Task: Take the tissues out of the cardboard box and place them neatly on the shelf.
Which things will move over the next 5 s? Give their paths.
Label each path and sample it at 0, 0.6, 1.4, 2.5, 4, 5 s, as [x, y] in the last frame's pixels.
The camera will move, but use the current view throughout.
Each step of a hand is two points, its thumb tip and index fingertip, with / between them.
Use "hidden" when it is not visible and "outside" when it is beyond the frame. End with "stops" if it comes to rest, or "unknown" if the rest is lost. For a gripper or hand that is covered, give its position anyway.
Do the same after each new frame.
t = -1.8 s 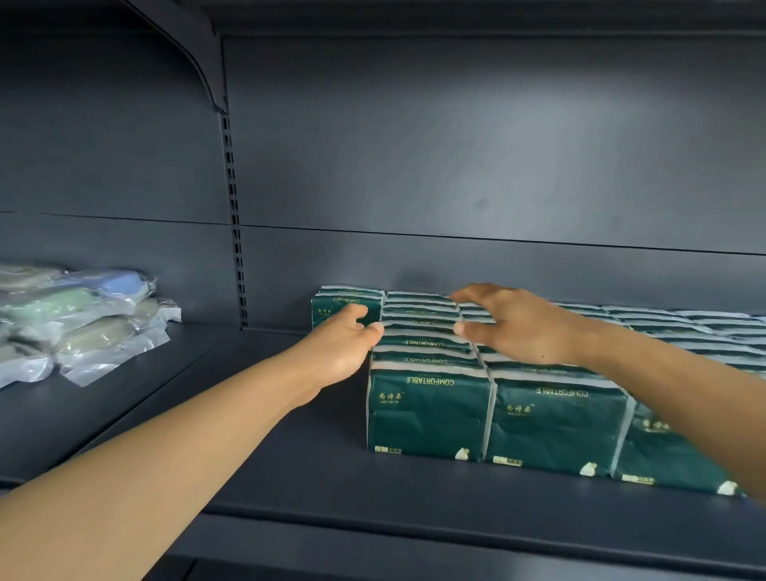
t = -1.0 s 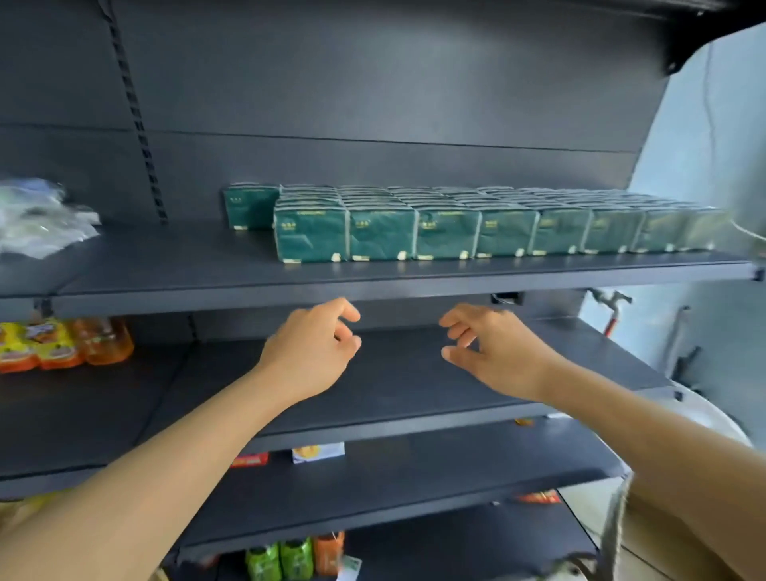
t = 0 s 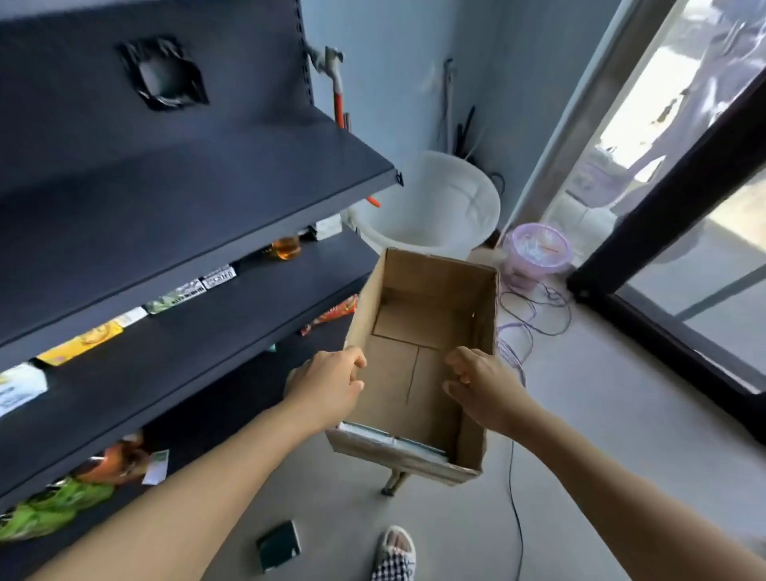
green tissue pack: [366, 434] [366, 434] [375, 431] [353, 318] hidden hidden
green tissue pack: [421, 450] [421, 450] [410, 440] [432, 321] hidden hidden
left hand: [360, 374]/[367, 360] [356, 426]/[370, 419] [358, 419]/[371, 408] [342, 290]/[352, 288] unknown
right hand: [444, 376]/[446, 359] [425, 446]/[416, 419] [422, 439]/[423, 417] [444, 303]/[440, 286] unknown

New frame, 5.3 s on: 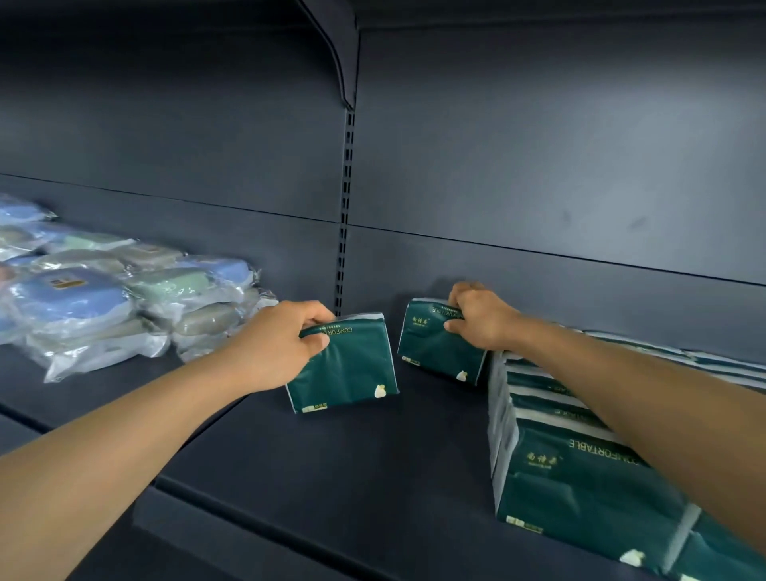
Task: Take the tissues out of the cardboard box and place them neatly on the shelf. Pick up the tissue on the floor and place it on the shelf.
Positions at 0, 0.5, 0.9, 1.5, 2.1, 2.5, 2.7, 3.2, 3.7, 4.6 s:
green tissue pack: [343, 363] [379, 357] [452, 359] [456, 363] [443, 370] [443, 370] [443, 370] [443, 370] hidden hidden
green tissue pack: [442, 341] [481, 331] [481, 331] [481, 331] [481, 331] hidden hidden hidden hidden hidden
left hand: [325, 332]/[343, 328] [365, 327]/[379, 322] [437, 330]/[453, 319] [435, 356]/[429, 308] [422, 315]/[414, 274] outside/[406, 526] outside unknown
right hand: [444, 321]/[452, 300] [461, 309]/[473, 269] [508, 290]/[517, 251] [525, 319]/[532, 279] [561, 306]/[563, 257] outside/[718, 553] unknown

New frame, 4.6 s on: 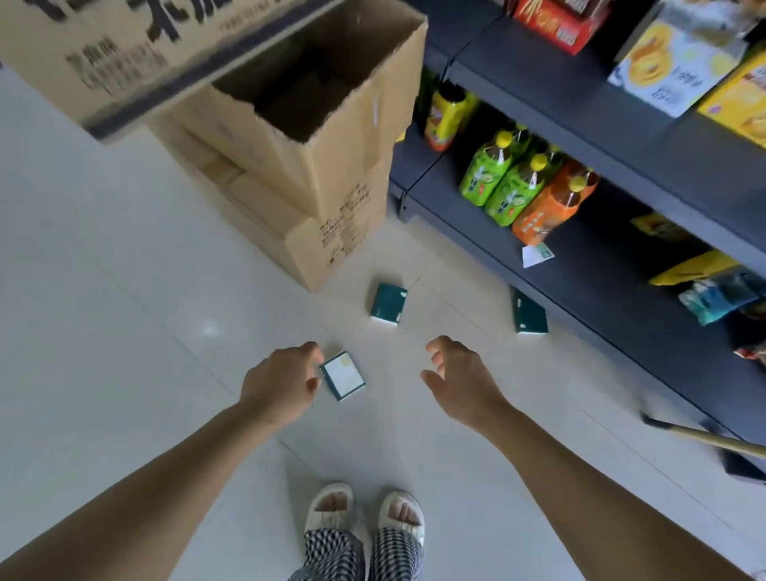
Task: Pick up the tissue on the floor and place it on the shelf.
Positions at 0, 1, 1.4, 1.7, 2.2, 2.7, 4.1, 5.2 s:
green tissue pack: [342, 375] [348, 376] [364, 364] [383, 350] [411, 343] [406, 352] [355, 333] [475, 73]
green tissue pack: [388, 303] [388, 303] [388, 303] [388, 303] [388, 303] [388, 303] [402, 322] outside
left hand: [313, 369]/[319, 353] [324, 378]/[354, 360] [352, 362]/[357, 349] [375, 339]/[371, 344] [401, 338]/[396, 337] [398, 345]/[400, 328] [343, 332]/[342, 317] [425, 58]/outside
right hand: [424, 366]/[427, 344] [386, 363]/[389, 349] [393, 364]/[391, 348] [404, 353]/[406, 330] [419, 346]/[429, 337] [407, 340]/[412, 324] [399, 314]/[405, 302] outside

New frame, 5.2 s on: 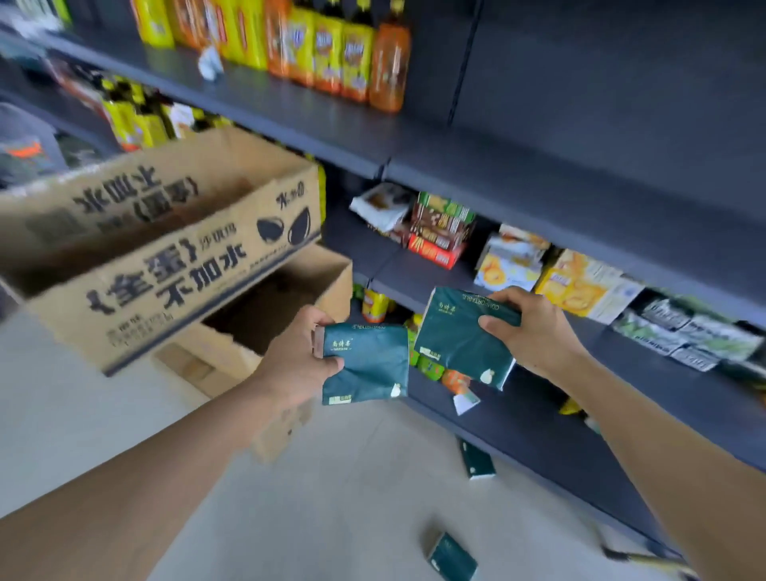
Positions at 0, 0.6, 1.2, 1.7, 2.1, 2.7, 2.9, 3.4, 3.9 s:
green tissue pack: [364, 363] outside outside outside outside outside outside outside outside
green tissue pack: [467, 337] outside outside outside outside outside stops
left hand: [339, 361]/[333, 328] outside outside outside outside outside outside outside outside
right hand: [480, 314]/[483, 304] outside outside outside outside outside outside outside outside

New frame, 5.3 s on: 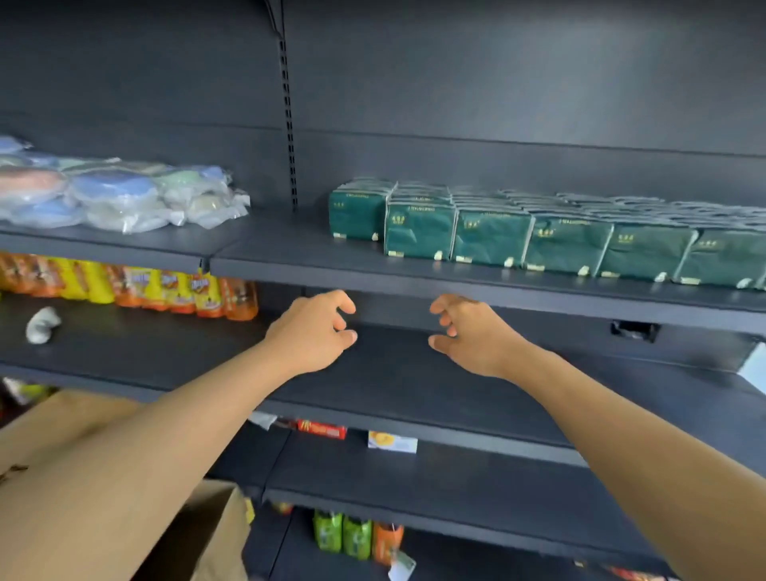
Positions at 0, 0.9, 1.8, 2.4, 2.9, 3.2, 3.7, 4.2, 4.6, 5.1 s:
left hand: [354, 331]/[354, 310] outside outside outside outside outside outside outside outside outside
right hand: [429, 336]/[432, 306] outside outside outside outside outside outside outside outside outside

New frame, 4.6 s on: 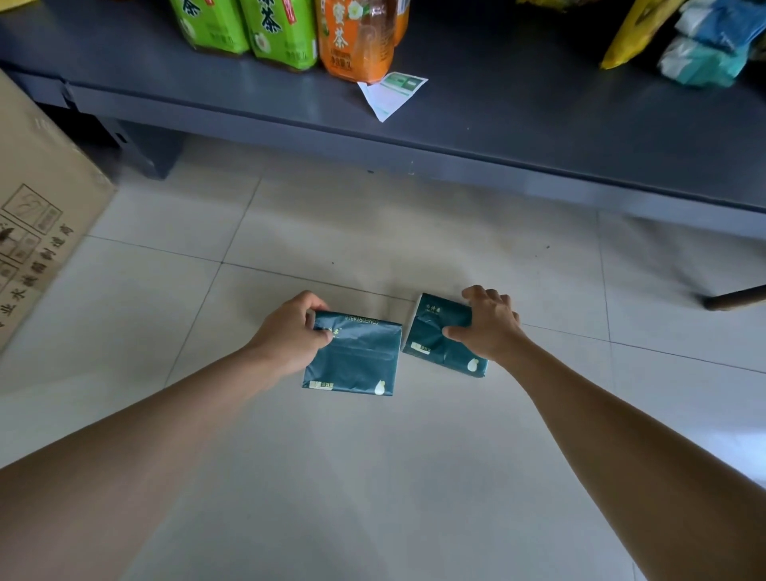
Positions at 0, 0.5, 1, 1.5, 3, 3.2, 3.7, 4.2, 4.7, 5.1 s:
green tissue pack: [353, 353] [335, 320] hidden hidden hidden hidden hidden hidden hidden hidden
green tissue pack: [449, 334] [448, 293] hidden hidden hidden hidden hidden hidden hidden hidden
left hand: [331, 332]/[331, 313] [300, 301]/[304, 278] unknown
right hand: [443, 325]/[465, 291] [461, 279]/[471, 265] unknown

